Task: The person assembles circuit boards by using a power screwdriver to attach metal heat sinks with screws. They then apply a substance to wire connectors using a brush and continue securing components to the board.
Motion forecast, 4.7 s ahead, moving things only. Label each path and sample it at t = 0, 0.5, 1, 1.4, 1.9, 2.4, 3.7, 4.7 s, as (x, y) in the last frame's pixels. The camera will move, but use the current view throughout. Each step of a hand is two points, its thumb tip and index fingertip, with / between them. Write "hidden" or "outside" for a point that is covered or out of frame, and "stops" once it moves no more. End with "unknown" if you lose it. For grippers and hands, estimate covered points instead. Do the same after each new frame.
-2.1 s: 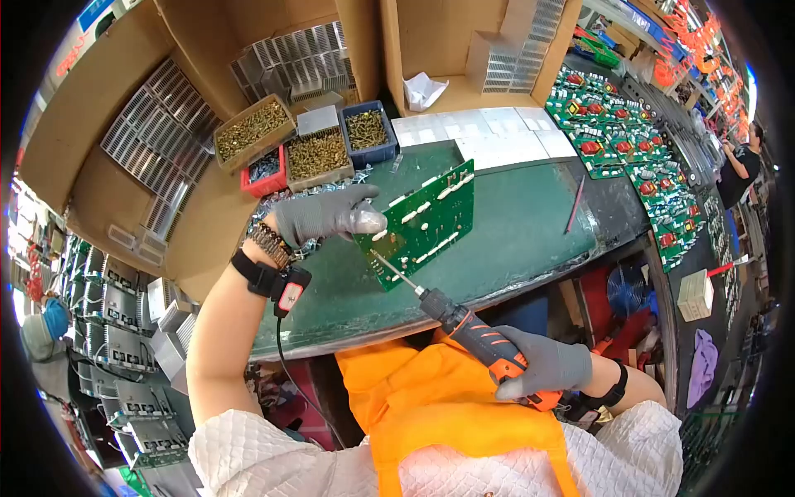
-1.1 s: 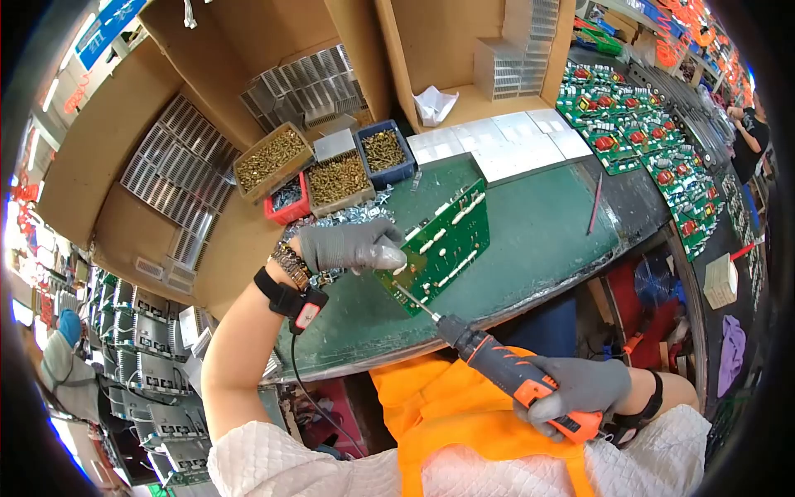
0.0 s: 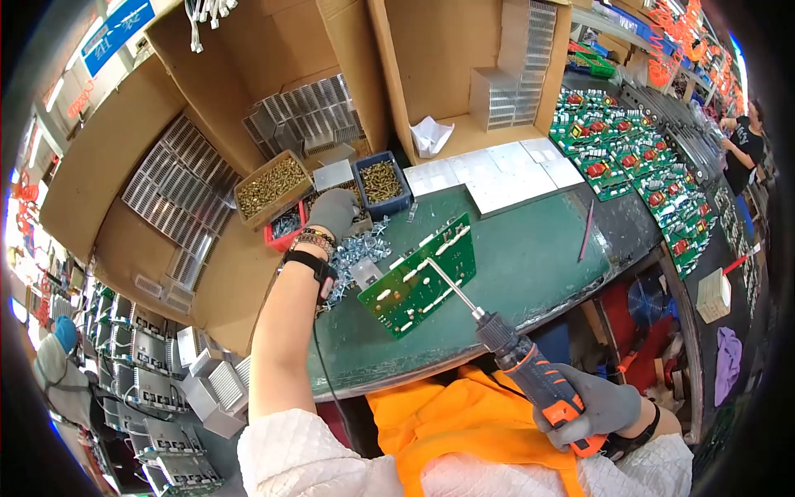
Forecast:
orange and black power screwdriver: (534, 375) (524, 355) (518, 359) (519, 358) (544, 315) (543, 336) (530, 347) (528, 344)
medium aluminium heat sink: (333, 174) (333, 174) (333, 174) (333, 174) (347, 155) (387, 201) hidden hidden
left hand: (356, 211)/(353, 206) (377, 217)/(380, 215) (395, 269)/(392, 265) (409, 280)/(398, 278) (343, 184)/(351, 149) (383, 193)/(383, 179) (439, 255)/(425, 253) (442, 250)/(428, 253)
right hand: (552, 442)/(533, 385) (546, 419)/(520, 353) (540, 411)/(513, 353) (546, 408)/(511, 359) (565, 371)/(537, 322) (570, 382)/(538, 337) (552, 390)/(526, 353) (548, 389)/(526, 351)

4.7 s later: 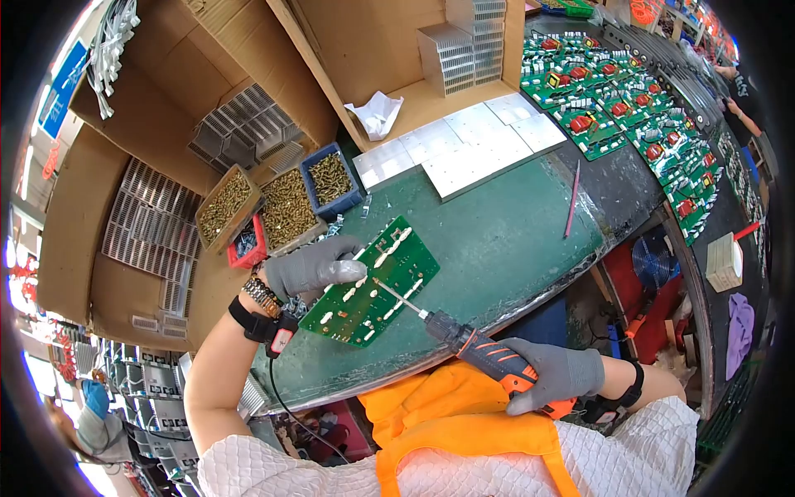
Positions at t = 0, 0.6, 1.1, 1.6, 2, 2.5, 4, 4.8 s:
orange and black power screwdriver: (492, 358) (484, 371) (480, 373) (478, 374) (525, 369) (515, 369) (490, 392) (457, 401)
left hand: (368, 272)/(374, 261) (366, 269)/(368, 259) (365, 269)/(372, 261) (365, 269)/(371, 258) (315, 215)/(311, 201) (297, 215)/(292, 209) (337, 333)/(334, 282) (342, 292)/(343, 279)
right hand: (507, 415)/(494, 361) (499, 429)/(498, 402) (491, 435)/(493, 402) (483, 430)/(489, 400) (545, 430)/(525, 386) (541, 432)/(517, 385) (516, 460)/(486, 396) (461, 456)/(465, 417)

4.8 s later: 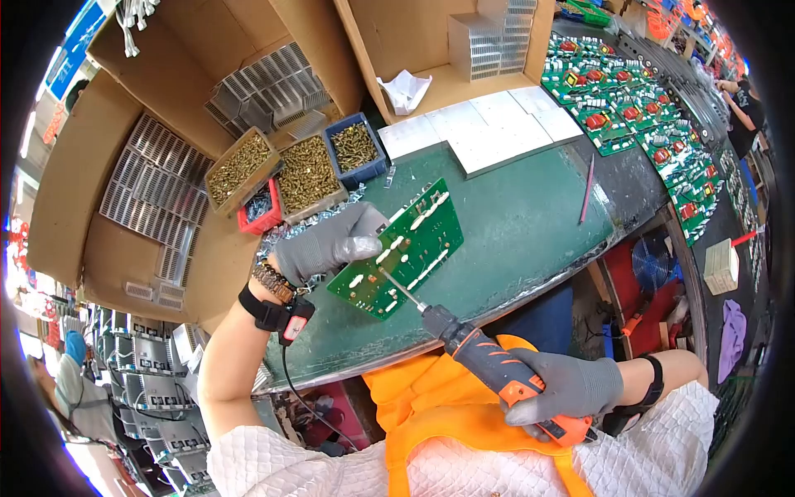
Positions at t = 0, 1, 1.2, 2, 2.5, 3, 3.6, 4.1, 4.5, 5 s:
orange and black power screwdriver: (494, 367) (542, 335) (537, 338) (510, 353) (527, 351) (510, 347) (525, 339) (549, 331) (546, 312) (538, 312)
green circuit board: (400, 251) (388, 263) stops
wide aluminium heat sink: hidden hidden hidden (223, 390) (223, 390) (223, 390) (295, 359) (357, 163) (444, 174) (457, 175)
left hand: (384, 247)/(376, 240) (314, 183)/(313, 179) (306, 182)/(297, 179) (321, 273)/(339, 265) (228, 307)/(219, 285) (203, 350)/(195, 338) (315, 364)/(282, 328) (363, 185)/(336, 150) (432, 165)/(412, 181) (431, 186)/(425, 195)
right hand: (506, 422)/(498, 387) (558, 402)/(535, 334) (556, 408)/(531, 338) (544, 421)/(511, 348) (552, 418)/(520, 349) (539, 413)/(505, 341) (550, 407)/(520, 342) (567, 388)/(544, 326) (566, 365)/(540, 317) (559, 360)/(533, 316)

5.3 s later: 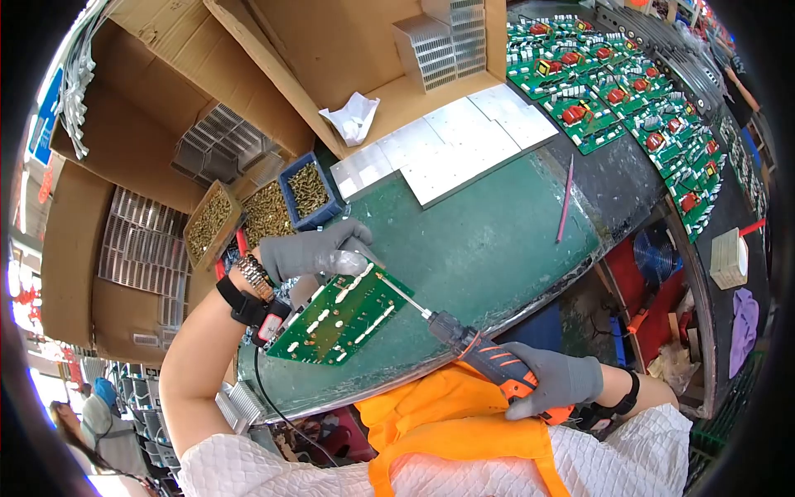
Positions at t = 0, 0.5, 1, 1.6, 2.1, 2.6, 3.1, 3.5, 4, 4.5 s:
orange and black power screwdriver: (493, 362) (491, 360) (493, 359) (493, 357) (488, 373) (484, 375) (478, 378) (486, 377) (504, 379) (481, 400)
wide aluminium heat sink: (364, 252) (359, 251) (358, 250) (357, 249) (355, 249) (352, 249) (352, 247) (344, 251) (335, 255) (335, 255)
left hand: (364, 269)/(368, 243) (364, 265)/(369, 249) (364, 266)/(369, 248) (367, 267)/(368, 247) (367, 268)/(367, 251) (369, 266)/(367, 253) (366, 274)/(369, 251) (369, 266)/(371, 246) (272, 233)/(275, 227) (253, 238)/(264, 229)
right hand: (508, 416)/(492, 359) (507, 418)/(492, 363) (508, 417)/(494, 357) (513, 417)/(493, 365) (503, 435)/(489, 395) (492, 440)/(485, 396) (484, 437)/(480, 402) (496, 437)/(489, 403) (517, 446)/(509, 387) (495, 477)/(487, 387)

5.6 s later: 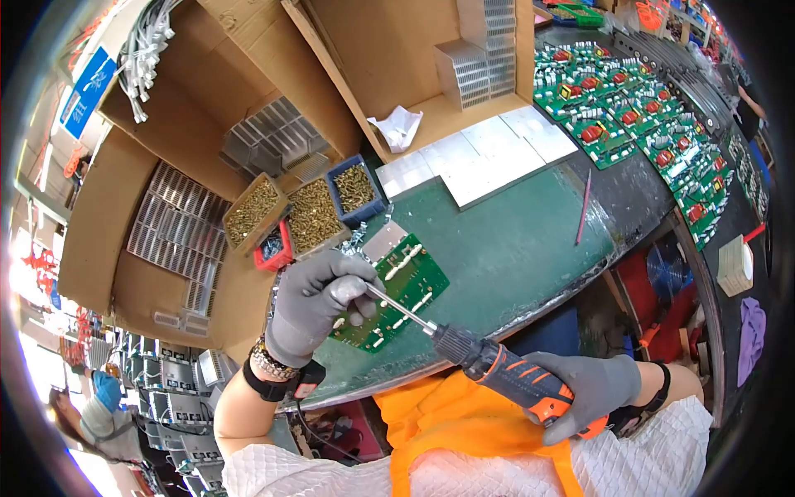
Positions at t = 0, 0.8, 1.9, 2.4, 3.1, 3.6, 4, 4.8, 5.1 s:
orange and black power screwdriver: (512, 376) (516, 362) (501, 357) (477, 374) (582, 341) (568, 333) (561, 349) (488, 397) (493, 405)
green circuit board: (395, 292) (395, 292) (385, 295) (386, 295) (398, 303) (431, 288) stops
medium aluminium heat sink: hidden hidden hidden hidden (384, 314) (425, 293) stops
wide aluminium heat sink: (385, 240) (385, 240) (393, 238) (395, 237) (414, 267) (460, 268) stops
left hand: (361, 276)/(367, 275) (377, 275)/(375, 267) (397, 273)/(401, 218) (394, 272)/(401, 222) (375, 294)/(375, 282) (400, 267)/(395, 244) (358, 227)/(359, 222) (351, 320)/(367, 311) (372, 330)/(378, 322)
right hand: (541, 445)/(507, 378) (544, 429)/(516, 359) (514, 411)/(503, 361) (484, 424)/(485, 407) (621, 343)/(562, 345) (611, 337)/(554, 360) (595, 376)/(548, 348) (497, 452)/(486, 381) (508, 460)/(494, 394)

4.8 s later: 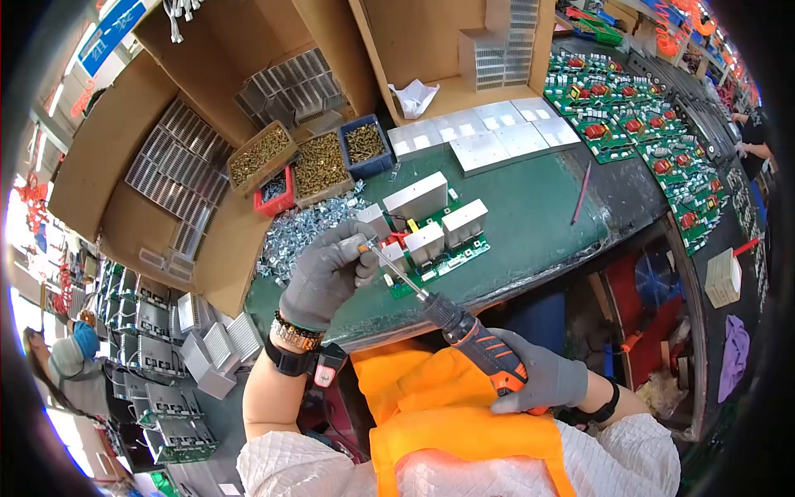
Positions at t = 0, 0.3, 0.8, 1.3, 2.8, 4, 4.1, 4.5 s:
orange and black power screwdriver: (484, 349) (489, 359) (508, 366) (500, 348) (481, 347) (501, 353) (510, 348) (516, 331)
green circuit board: (429, 242) (429, 242) (429, 242) (445, 239) (447, 238) (438, 235) stops
left hand: (356, 239)/(372, 235) (376, 253)/(382, 248) (427, 276)/(429, 256) (425, 264)/(425, 220) (422, 264)/(424, 218) (418, 257)/(413, 209) (384, 180)/(385, 163) (375, 153)/(373, 147)
right hand: (491, 411)/(482, 333) (502, 422)/(489, 351) (508, 419)/(512, 354) (503, 395)/(512, 342) (487, 398)/(481, 359) (510, 402)/(497, 359) (522, 398)/(507, 355) (524, 385)/(514, 340)

